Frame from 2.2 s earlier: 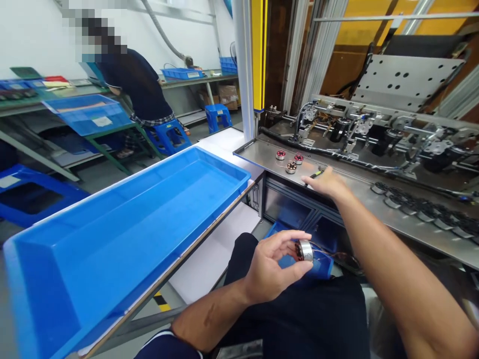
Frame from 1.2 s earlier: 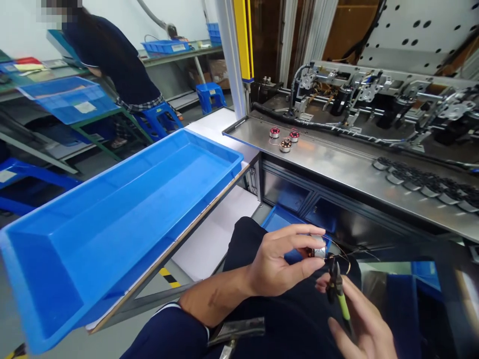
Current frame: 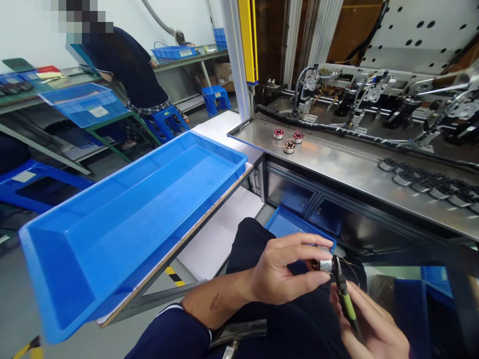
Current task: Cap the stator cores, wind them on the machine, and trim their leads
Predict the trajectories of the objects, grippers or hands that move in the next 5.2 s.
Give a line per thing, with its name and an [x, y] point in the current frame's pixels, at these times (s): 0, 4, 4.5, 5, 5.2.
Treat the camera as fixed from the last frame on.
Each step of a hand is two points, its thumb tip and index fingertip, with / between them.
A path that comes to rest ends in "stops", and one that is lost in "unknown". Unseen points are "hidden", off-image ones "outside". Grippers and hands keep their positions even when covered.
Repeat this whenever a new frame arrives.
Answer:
copper-wound stator core: [323, 264] [163, 185] [155, 193] stops
green and black wire cutters: [342, 289] hidden [334, 156] stops
copper-wound stator core: [289, 147] [289, 147] [289, 147] [299, 154] [338, 223]
left hand: [331, 283]/[336, 259] [165, 176]/[161, 173] [270, 153]/[272, 140] [305, 166]/[304, 129] [340, 236]/[343, 193]

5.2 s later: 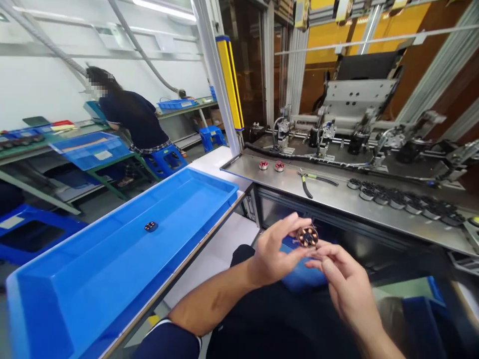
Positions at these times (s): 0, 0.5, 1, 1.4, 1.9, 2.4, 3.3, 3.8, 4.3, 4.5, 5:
copper-wound stator core: [308, 236] [321, 268] [310, 264] [302, 256] [306, 258] [314, 263] [312, 271] [308, 268] [310, 279] [307, 275] [307, 274]
left hand: [309, 247]/[294, 211] [315, 292]/[298, 234] [313, 277]/[296, 244] [314, 276]/[289, 230] [311, 270]/[294, 233] [314, 280]/[305, 236] [316, 282]/[317, 257] [318, 287]/[314, 258] [319, 292]/[314, 264] [318, 289]/[313, 261] [318, 294]/[314, 264]
right hand: [321, 261]/[317, 259] [331, 265]/[325, 275] [328, 284]/[319, 287] [324, 301]/[318, 310] [299, 289]/[302, 296] [326, 278]/[325, 287] [315, 291]/[323, 286] [318, 282]/[324, 287] [322, 277]/[325, 286] [321, 277]/[324, 279] [324, 278]/[324, 273]

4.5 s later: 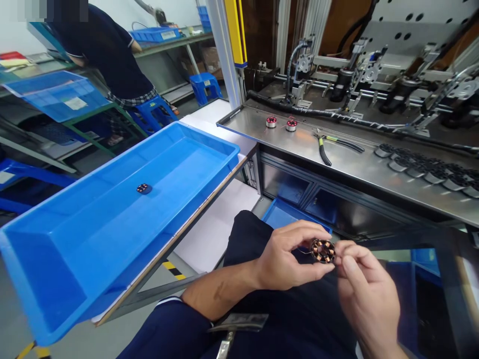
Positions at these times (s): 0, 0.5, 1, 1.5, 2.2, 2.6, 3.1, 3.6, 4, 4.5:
copper-wound stator core: [323, 251] [323, 251] [327, 256] [328, 244] [323, 238] [323, 247] [327, 255] [333, 258] [337, 265] [343, 263]
left hand: [338, 270]/[336, 240] [339, 276]/[336, 244] [341, 283]/[342, 248] [324, 239]/[333, 232] [337, 257]/[330, 226] [338, 272]/[337, 238] [343, 280]/[345, 245] [349, 290]/[348, 251] [354, 309]/[347, 262] [368, 302]/[353, 253]
right hand: [340, 256]/[342, 257] [344, 258]/[343, 250] [342, 264]/[346, 266] [348, 243]/[344, 249] [342, 240]/[342, 243] [347, 265]/[347, 258] [346, 275]/[347, 275] [352, 277]/[360, 262] [346, 281]/[341, 285] [359, 273]/[359, 276]

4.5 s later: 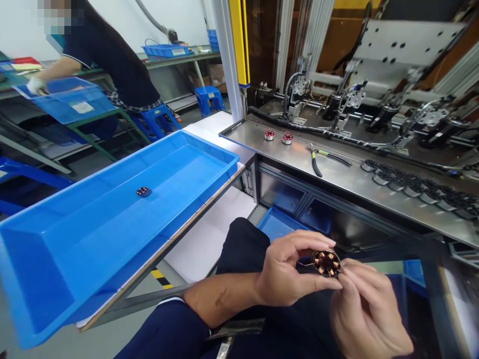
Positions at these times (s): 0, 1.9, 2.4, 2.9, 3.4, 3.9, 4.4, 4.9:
copper-wound stator core: [326, 263] hidden hidden [326, 270] [324, 275] [323, 269] [329, 256] [328, 247]

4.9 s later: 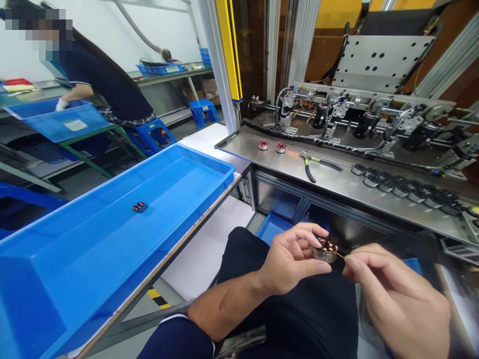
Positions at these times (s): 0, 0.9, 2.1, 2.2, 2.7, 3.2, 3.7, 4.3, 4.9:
green and black wire cutters: [313, 164] [313, 164] [313, 164] [313, 164] [313, 164] [313, 164] [309, 164] [334, 275] [318, 288]
copper-wound stator core: [325, 250] [332, 267] [323, 279] [321, 275] [301, 260] [276, 237] [280, 234] [289, 244] [297, 250]
left hand: [333, 275]/[315, 249] [338, 299]/[331, 252] [332, 296]/[339, 280] [329, 288]/[335, 274] [311, 283]/[314, 257] [281, 236]/[284, 230] [288, 247]/[287, 223] [294, 260]/[291, 240] [303, 264]/[301, 244]
right hand: [350, 259]/[348, 274] [327, 278]/[336, 259] [363, 288]/[359, 286] [371, 285]/[366, 270] [343, 253]/[340, 255] [312, 168]/[320, 157] [307, 173]/[311, 162] [323, 305]/[320, 271] [311, 308]/[308, 274]

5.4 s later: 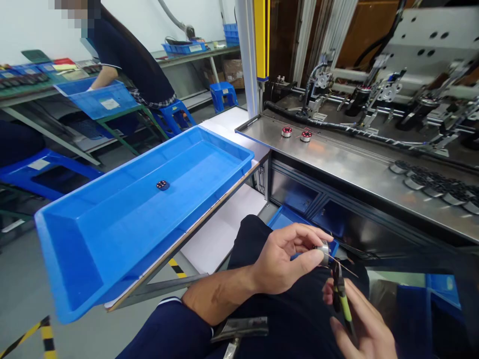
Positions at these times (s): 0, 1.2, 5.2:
green and black wire cutters: [341, 294] [343, 292] [341, 158]
copper-wound stator core: [320, 254] [331, 265] [154, 179]
left hand: [325, 258]/[322, 250] [336, 278]/[345, 263] [178, 171]/[168, 160]
right hand: [335, 309]/[333, 275] [342, 310]/[343, 274] [340, 162]/[344, 160]

